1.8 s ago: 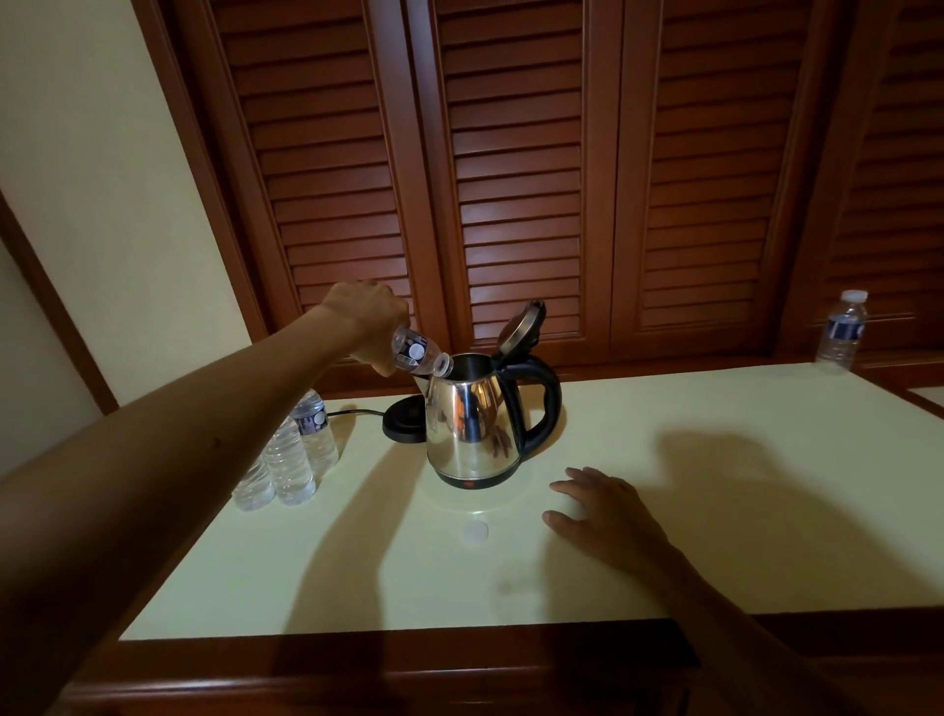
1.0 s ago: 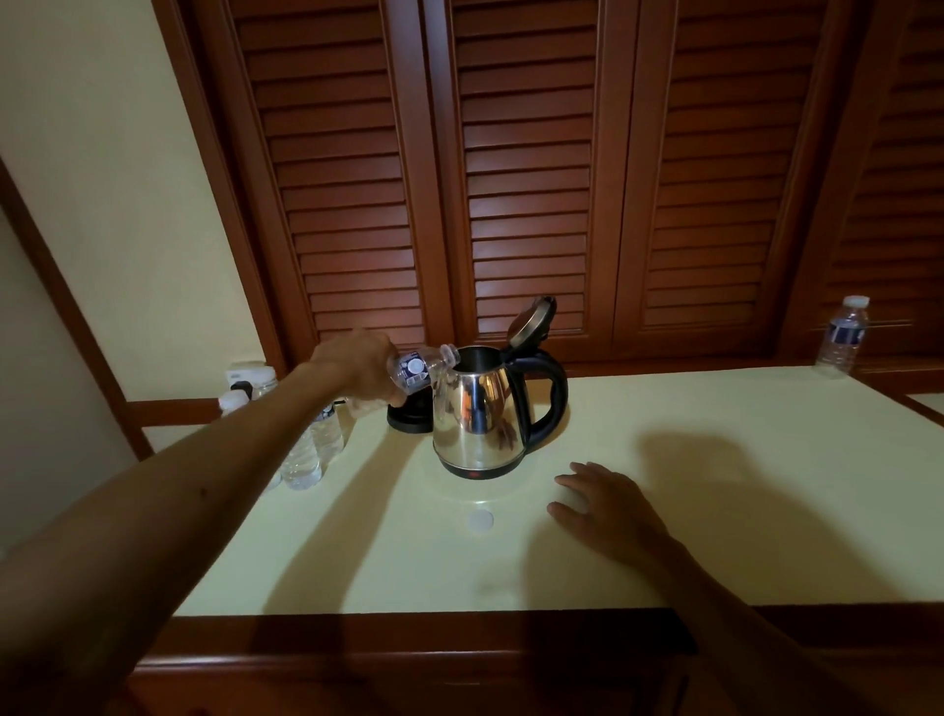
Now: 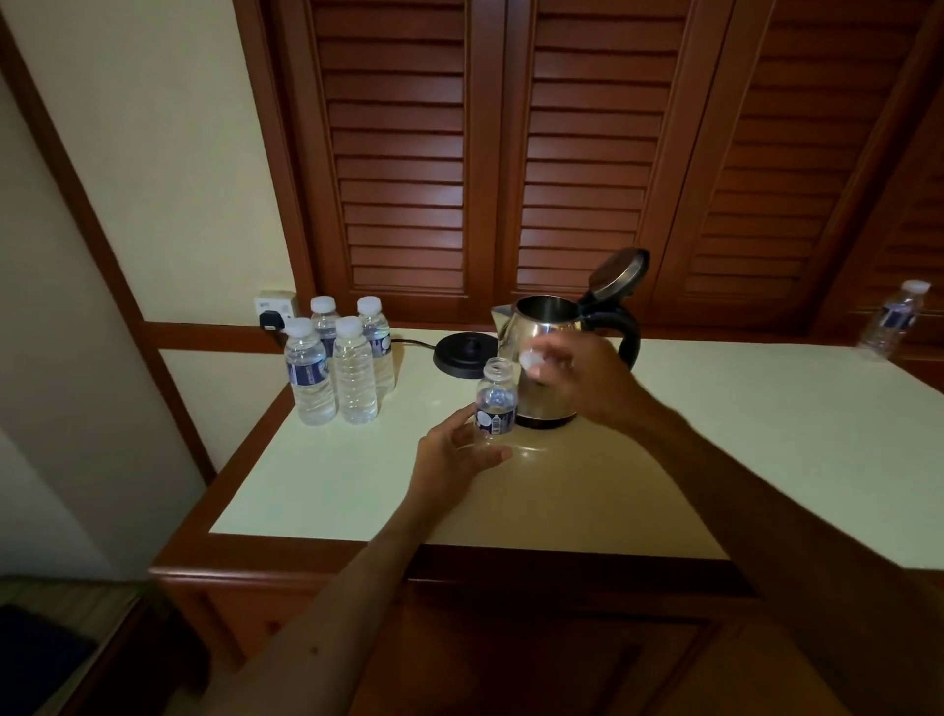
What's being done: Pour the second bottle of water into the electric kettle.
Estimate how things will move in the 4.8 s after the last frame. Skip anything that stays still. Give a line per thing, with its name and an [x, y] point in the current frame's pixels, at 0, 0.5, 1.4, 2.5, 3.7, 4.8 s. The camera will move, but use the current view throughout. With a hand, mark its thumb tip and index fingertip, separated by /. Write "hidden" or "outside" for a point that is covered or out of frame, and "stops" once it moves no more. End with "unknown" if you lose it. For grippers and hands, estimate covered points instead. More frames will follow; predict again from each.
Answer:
clear water bottle with blue label: [496, 413] [496, 418] [495, 418] [638, 408] [929, 344] [921, 340]
white bottle cap: [531, 360] [496, 367] [494, 366] [647, 369] outside outside
left hand: [510, 456]/[493, 411] [509, 453]/[492, 407] [507, 454]/[495, 408] [544, 450]/[535, 423] [845, 390]/[797, 370] [834, 403]/[813, 391]
right hand: [531, 363]/[522, 346] [493, 368]/[498, 368] [480, 372]/[493, 378] [613, 407]/[633, 381] [904, 371]/[926, 350] [880, 404]/[888, 386]

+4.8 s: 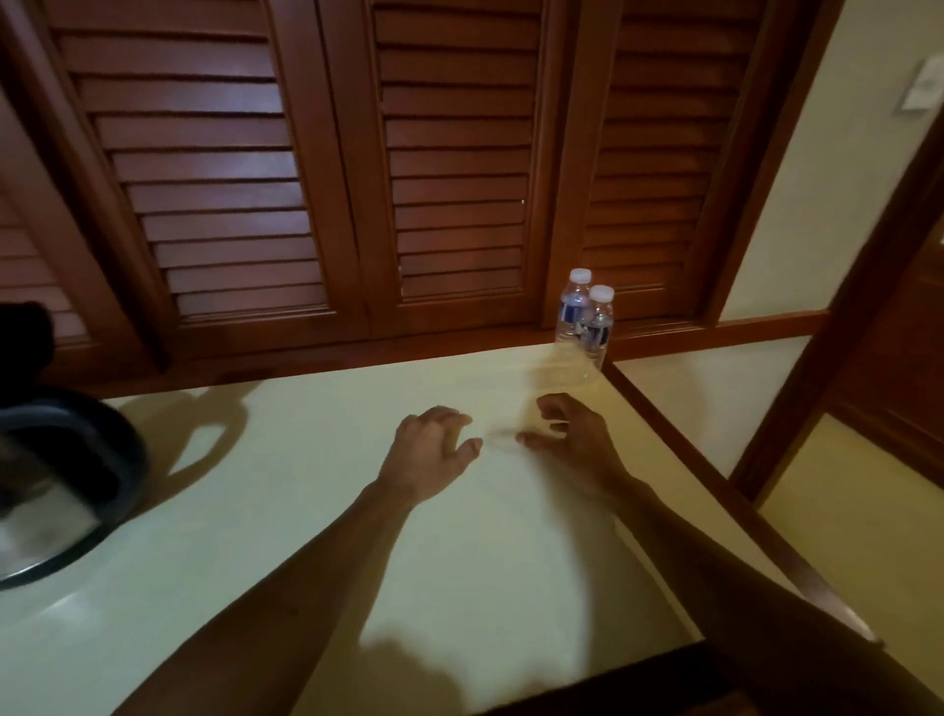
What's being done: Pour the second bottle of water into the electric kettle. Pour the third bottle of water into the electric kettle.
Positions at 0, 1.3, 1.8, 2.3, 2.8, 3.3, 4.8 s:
left hand: [478, 438]/[470, 421] outside outside outside outside outside outside
right hand: [516, 434]/[536, 404] outside outside outside outside outside outside

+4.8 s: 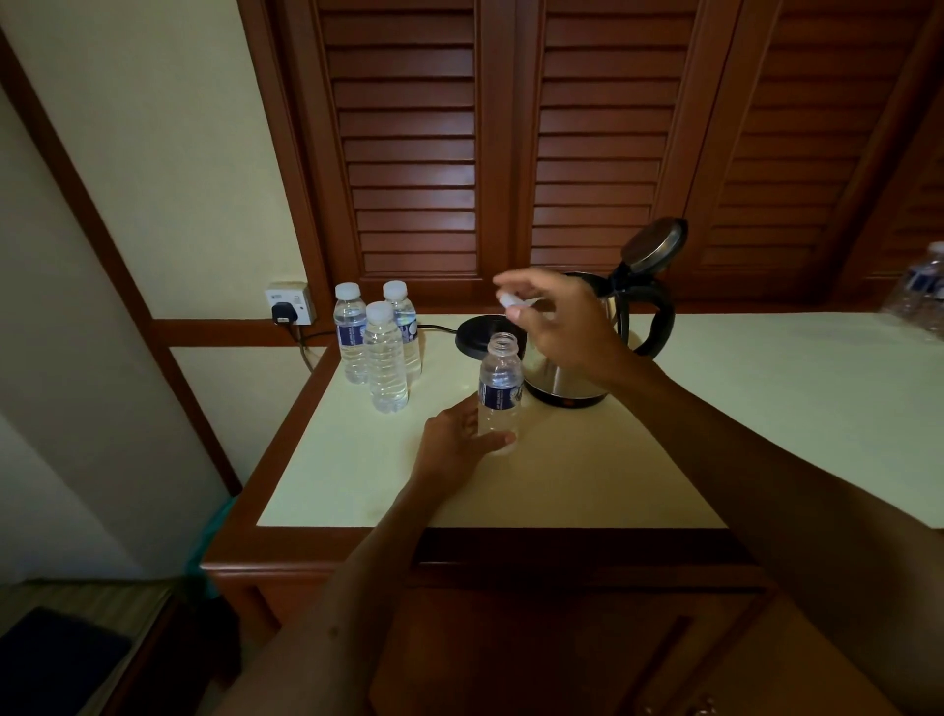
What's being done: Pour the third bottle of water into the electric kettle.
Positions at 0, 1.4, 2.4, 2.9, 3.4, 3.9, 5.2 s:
clear water bottle with blue label: [500, 394] [518, 325] [509, 294] [508, 288] [508, 285] [511, 281] [515, 275]
white bottle cap: [510, 301] [567, 438] stops
left hand: [513, 440]/[500, 403] [532, 352]/[506, 329] [506, 319]/[479, 294] [502, 310]/[492, 271] [504, 309]/[493, 264] [505, 300]/[496, 256] [503, 292]/[502, 248]
right hand: [510, 306]/[497, 280] [625, 440]/[619, 414] stops

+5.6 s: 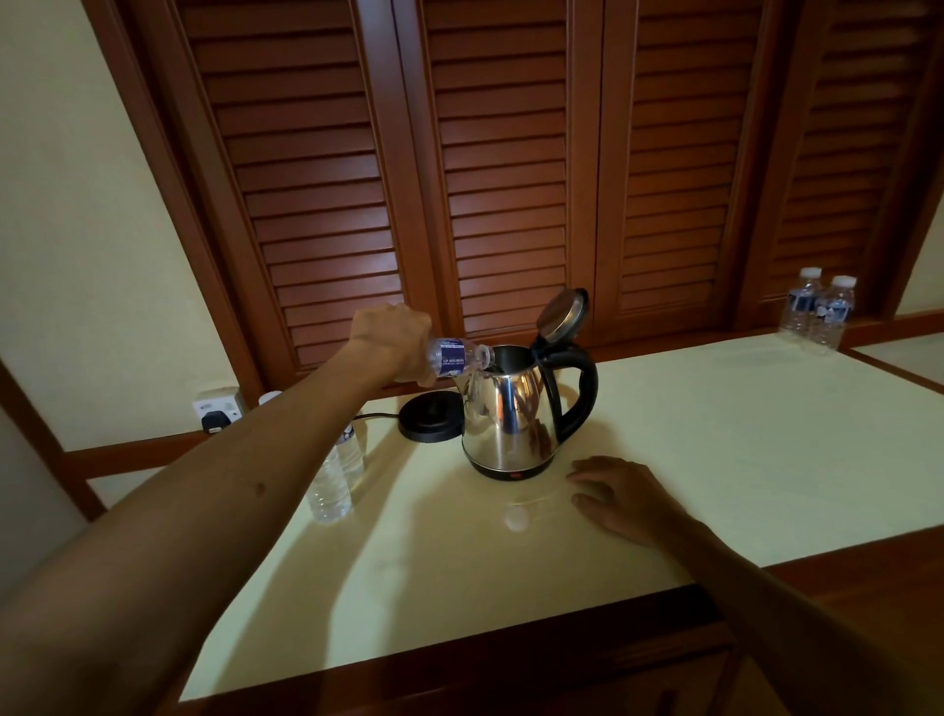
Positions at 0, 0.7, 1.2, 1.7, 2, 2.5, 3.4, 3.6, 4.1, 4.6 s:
clear water bottle with blue label: [441, 357] [449, 346] [454, 343] [444, 373] [440, 427] [458, 459] stops
white bottle cap: [516, 518] [516, 518] [516, 518] [516, 518] [516, 518] [516, 518] [448, 410] [440, 421] stops
left hand: [432, 378]/[425, 335] [435, 367]/[432, 326] [434, 359]/[427, 318] [453, 404]/[428, 380] [464, 461]/[434, 431] [481, 490]/[449, 459] [477, 499]/[460, 481] [475, 504]/[460, 488] stops
right hand: [575, 498]/[568, 474] [576, 498]/[570, 473] [576, 497]/[569, 474] [576, 496]/[568, 474] [576, 498]/[568, 475] [577, 498]/[572, 482] [456, 414]/[442, 397] [452, 414]/[438, 428] [443, 419]/[465, 424] [427, 421]/[456, 419]

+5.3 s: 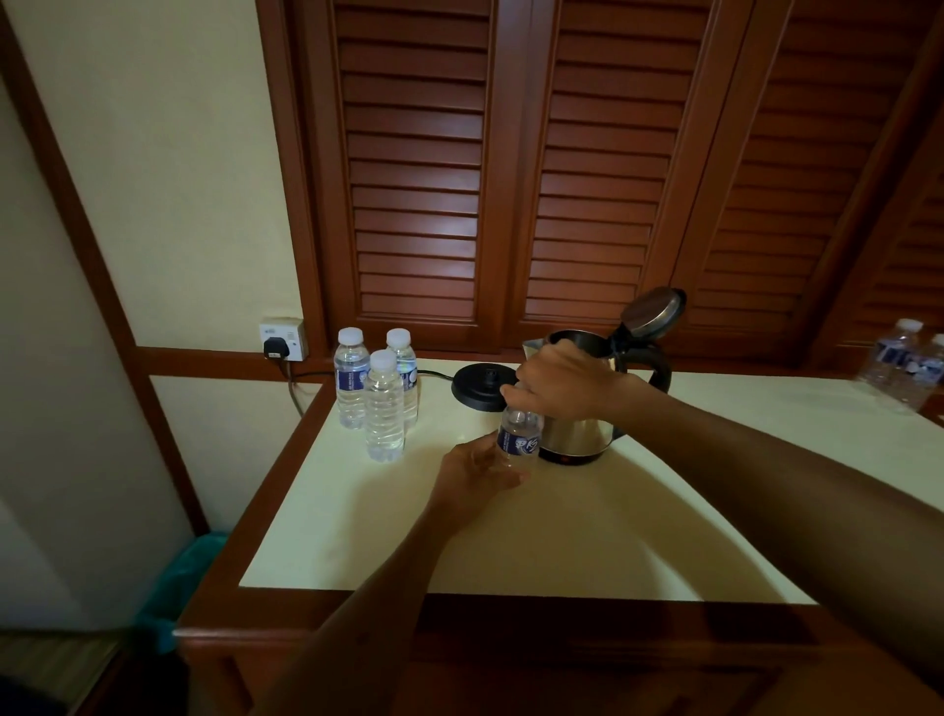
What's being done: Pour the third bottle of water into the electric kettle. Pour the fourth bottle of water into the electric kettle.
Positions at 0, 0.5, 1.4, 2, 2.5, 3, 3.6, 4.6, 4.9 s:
clear water bottle with blue label: [518, 437] [519, 433] [807, 437] outside outside stops
white bottle cap: [521, 391] [526, 389] [847, 401] outside outside outside outside hidden hidden
left hand: [525, 477]/[519, 453] [527, 477]/[516, 457] [722, 491]/[707, 487] [866, 447]/[825, 423] [871, 442]/[828, 419] [870, 443]/[827, 419] [853, 475]/[821, 446] [397, 456]/[380, 456] [421, 431]/[391, 422]
right hand: [520, 391]/[530, 390] [505, 436]/[517, 394] [798, 455]/[816, 406] outside [943, 423]/outside [943, 427]/outside [936, 465]/[933, 461] [517, 505]/[518, 495] [517, 502]/[514, 489]

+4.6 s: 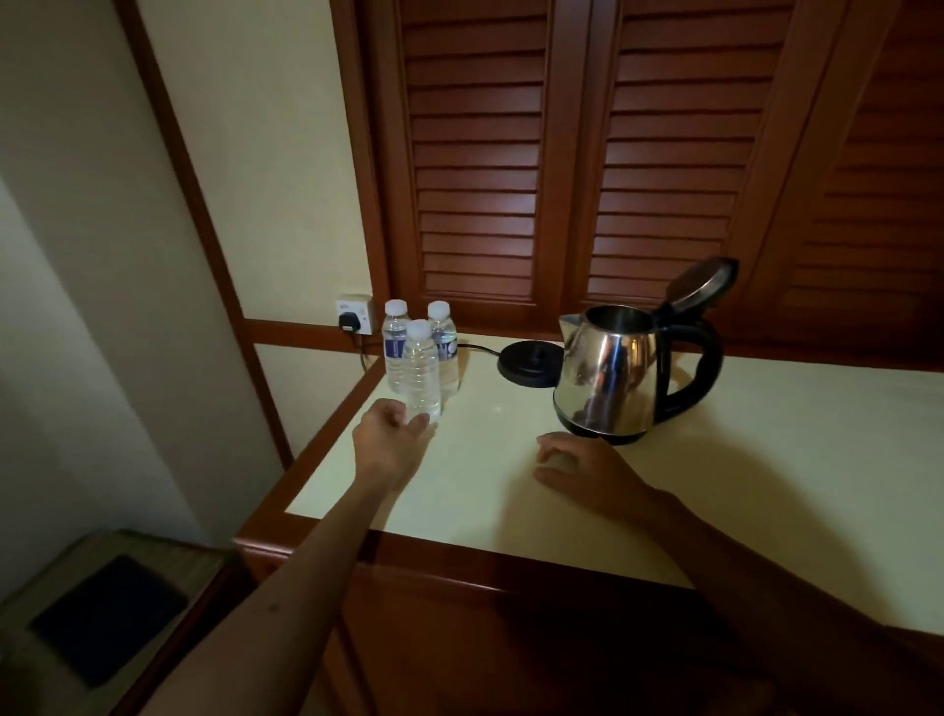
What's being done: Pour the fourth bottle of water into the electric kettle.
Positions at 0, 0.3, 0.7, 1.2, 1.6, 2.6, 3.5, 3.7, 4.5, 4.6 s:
clear ribbed water bottle without label: [422, 373] [424, 371] [500, 405] [513, 412] [511, 414] [508, 414] [522, 398] [539, 368] [548, 327] [549, 326]
white bottle cap: [417, 328] [422, 330] [503, 356] [515, 362] [513, 363] hidden [567, 466] stops
left hand: [426, 418]/[412, 417] [451, 398]/[427, 388] [517, 451]/[503, 417] [522, 462]/[512, 416] [519, 461]/[512, 420] [518, 458]/[506, 414] [543, 426]/[510, 389] [557, 402]/[524, 363] [536, 363]/[523, 354] [534, 364]/[518, 352]
right hand: [535, 474]/[539, 466] [536, 472]/[536, 460] [542, 375]/[538, 367] [497, 369]/[529, 370] [534, 364]/[493, 357] [553, 476]/[557, 454] [690, 490]/[672, 452] stops

